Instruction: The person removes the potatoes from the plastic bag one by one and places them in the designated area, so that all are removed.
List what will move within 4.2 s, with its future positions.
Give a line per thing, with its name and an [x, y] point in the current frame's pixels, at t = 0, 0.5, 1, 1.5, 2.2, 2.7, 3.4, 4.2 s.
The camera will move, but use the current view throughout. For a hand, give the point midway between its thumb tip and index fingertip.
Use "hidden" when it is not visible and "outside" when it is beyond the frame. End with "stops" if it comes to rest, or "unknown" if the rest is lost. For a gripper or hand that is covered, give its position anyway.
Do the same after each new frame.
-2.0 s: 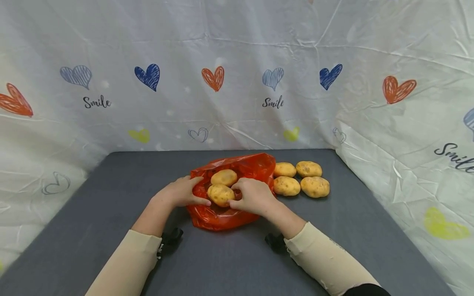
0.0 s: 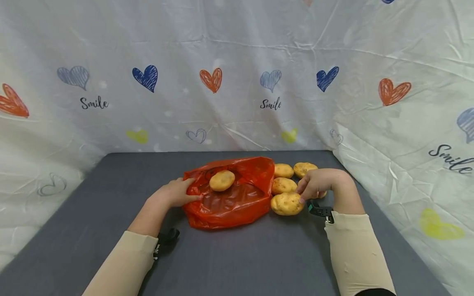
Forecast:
oval yellow potato: [221, 181] [221, 181] [221, 181] [221, 181] [225, 185] [232, 194] [236, 195] [311, 179]
right hand: [297, 200] [294, 199] [294, 190] [248, 173] [226, 192] [238, 190] [240, 193] [317, 178]

